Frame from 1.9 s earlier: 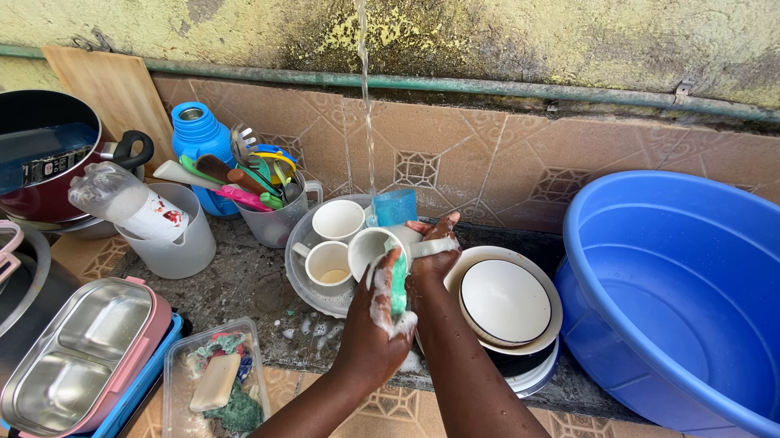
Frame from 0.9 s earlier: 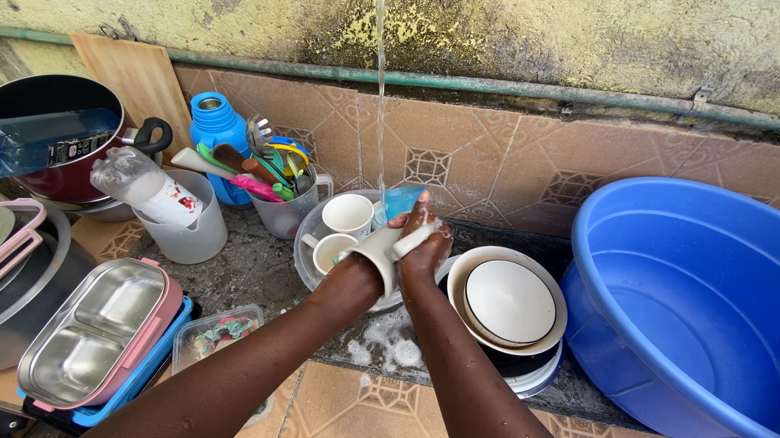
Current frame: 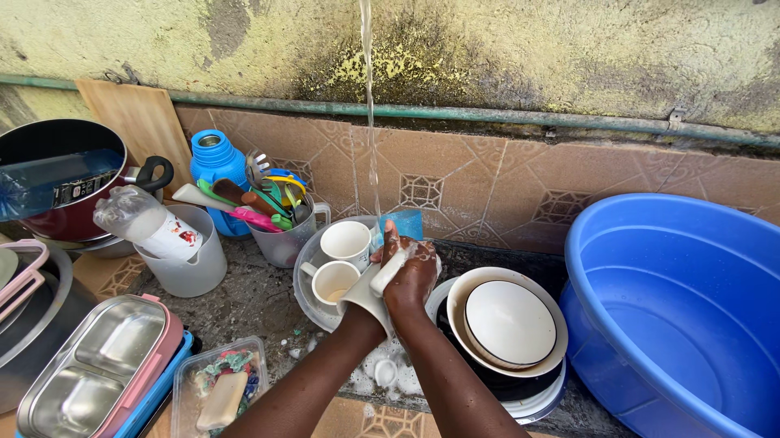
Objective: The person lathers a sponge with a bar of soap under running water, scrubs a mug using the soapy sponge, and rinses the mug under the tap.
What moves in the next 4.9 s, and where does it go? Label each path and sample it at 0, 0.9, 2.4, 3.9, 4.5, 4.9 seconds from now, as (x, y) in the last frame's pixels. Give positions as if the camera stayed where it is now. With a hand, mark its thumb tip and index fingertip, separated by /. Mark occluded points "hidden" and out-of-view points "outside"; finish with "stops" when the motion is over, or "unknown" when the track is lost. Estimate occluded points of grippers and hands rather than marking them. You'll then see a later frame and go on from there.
tall white mug: (377, 290) (381, 306) (380, 273) (379, 290) (382, 285) (371, 290)
green sponge: hidden hidden hidden (375, 301) (384, 299) (391, 303)
left hand: (405, 276)/(408, 259) (385, 341)/(408, 323) (374, 313)/(376, 284) (356, 335)/(371, 321) (367, 328)/(379, 304) (400, 295)/(417, 268)
right hand: (389, 223)/(380, 256) (396, 232)/(390, 258) (398, 253)/(389, 256) (422, 229)/(416, 251) (425, 223)/(409, 251) (379, 228)/(384, 255)

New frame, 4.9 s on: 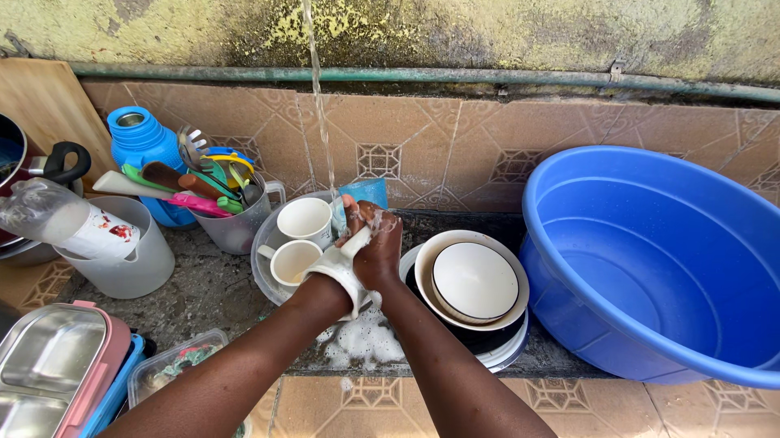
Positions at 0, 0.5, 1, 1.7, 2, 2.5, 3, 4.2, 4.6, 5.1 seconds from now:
tall white mug: (342, 269) (364, 251) (348, 252) (358, 262) (344, 270) (359, 281) (350, 299) (347, 270) (335, 286) (366, 273)
green sponge: (365, 280) (374, 284) (349, 277) (314, 266) hidden hidden hidden hidden hidden (293, 264)
left hand: (373, 271)/(389, 241) (373, 310)/(383, 276) (345, 258)/(361, 248) (333, 316)/(349, 295) (366, 301)/(372, 266) (356, 325)/(368, 313) (374, 299)/(378, 290) (333, 334)/(339, 315) (359, 326)/(365, 311) (319, 316)/(340, 288)
right hand: (345, 204)/(353, 231) (411, 191)/(396, 208) (363, 192)/(362, 223) (379, 196)/(380, 223) (344, 215)/(359, 238) (366, 207)/(369, 239) (351, 224)/(362, 257) (351, 201)/(359, 232) (338, 221)/(346, 250) (356, 196)/(369, 213)

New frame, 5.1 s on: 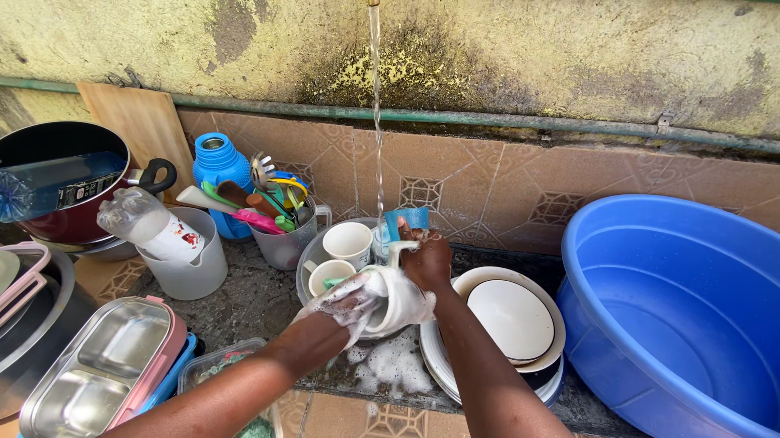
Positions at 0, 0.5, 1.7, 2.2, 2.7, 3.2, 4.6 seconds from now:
tall white mug: (397, 298) (408, 282) (365, 304) (409, 283) (404, 303) (387, 289) (379, 283)
green sponge: (334, 283) (354, 293) hidden (358, 264) (367, 299) (383, 245) (355, 291)
left hand: (352, 334)/(374, 309) (360, 366)/(362, 360) (389, 273)/(383, 245) (332, 265)/(348, 249) (347, 290)/(374, 275) (397, 278)/(393, 244) (352, 283)/(358, 279)
right hand: (395, 226)/(404, 243) (452, 211)/(437, 242) (365, 251)/(374, 257) (447, 236)/(430, 256) (402, 271)/(398, 297) (378, 283)/(375, 303) (411, 269)/(405, 276)

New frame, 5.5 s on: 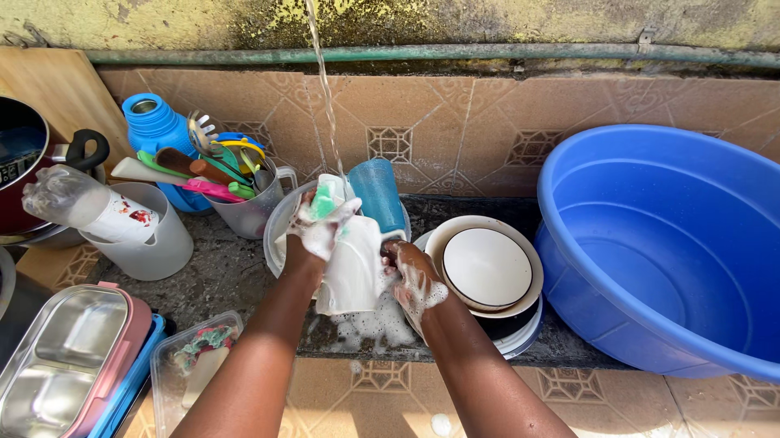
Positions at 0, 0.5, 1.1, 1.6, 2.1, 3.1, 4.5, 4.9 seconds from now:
tall white mug: (352, 264) (343, 260) (330, 212) (343, 261) (355, 242) (367, 249) (352, 237) (333, 219)
green sponge: (325, 203) (300, 256) (340, 278) (321, 207) (313, 243) (332, 255) (387, 258) (375, 268)
left hand: (347, 209)/(336, 192) (302, 208)/(339, 210) (312, 259)/(325, 241) (308, 211)/(300, 197) (320, 218)/(317, 214) (326, 234)/(329, 230) (390, 257)/(384, 229) (363, 292)/(361, 256)
right hand: (381, 248)/(380, 254) (375, 236)/(373, 240) (355, 250)/(352, 250) (344, 267)/(340, 265) (362, 262)/(356, 258) (380, 260)/(373, 251) (352, 243)/(345, 224) (354, 235)/(338, 213)

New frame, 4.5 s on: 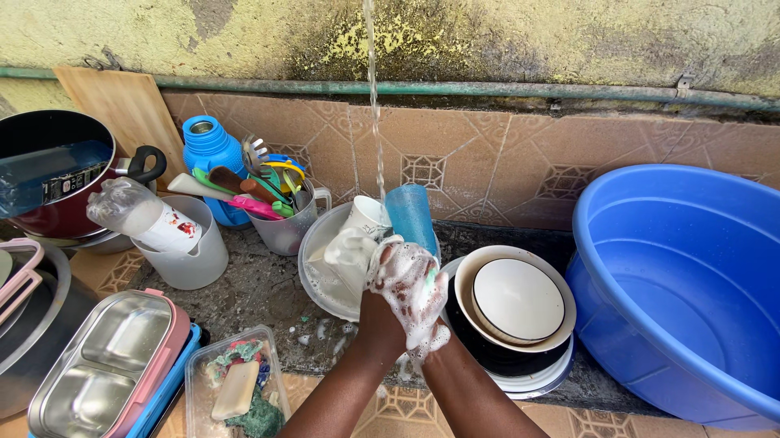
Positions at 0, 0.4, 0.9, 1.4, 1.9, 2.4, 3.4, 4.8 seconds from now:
tall white mug: (392, 258) (377, 239) (373, 255) (379, 290) (357, 279) (397, 305) (395, 277) (383, 285)
green sponge: (428, 280) (416, 289) (389, 276) (346, 254) (326, 334) (344, 316) hidden hidden
left hand: (431, 279)/(427, 251) (403, 312)/(403, 276) (377, 295)/(372, 266) (343, 284)/(337, 258) (310, 275)/(340, 274) (346, 296)/(358, 292) (414, 297)/(431, 246) (425, 278)/(423, 254)
right hand: (392, 264)/(386, 245) (396, 255)/(382, 233) (368, 295)/(363, 265) (373, 325)/(364, 299) (393, 306)/(375, 278) (440, 245)/(426, 242) (425, 226)/(410, 250) (427, 232)/(404, 249)

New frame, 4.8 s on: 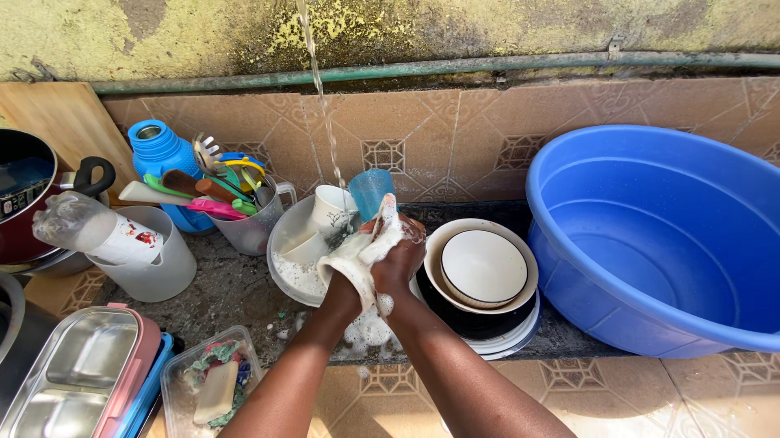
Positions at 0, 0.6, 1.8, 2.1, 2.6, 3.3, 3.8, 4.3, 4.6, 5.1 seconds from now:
tall white mug: (353, 264) (382, 256) (358, 275) (364, 282) (357, 272) (375, 253) (366, 253) (377, 259) (387, 256) (368, 255)
green sponge: hidden (326, 268) hidden hidden hidden (359, 263) (404, 261) (342, 259) (363, 221) (359, 232)
left hand: (394, 253)/(392, 231) (351, 329)/(351, 305) (391, 271)/(397, 266) (387, 285)/(392, 283) (368, 293)/(373, 290) (347, 245)/(357, 236) (408, 281)/(408, 240) (343, 270)/(338, 242) (361, 267)/(357, 235) (366, 278)/(369, 245)
right hand: (392, 209)/(371, 227) (426, 194)/(404, 220) (390, 228)/(363, 243) (389, 251)/(370, 247) (370, 243)/(358, 233) (404, 212)/(397, 221) (423, 224)/(408, 235) (379, 228)/(375, 238) (362, 241)/(358, 250) (370, 238)/(365, 243)

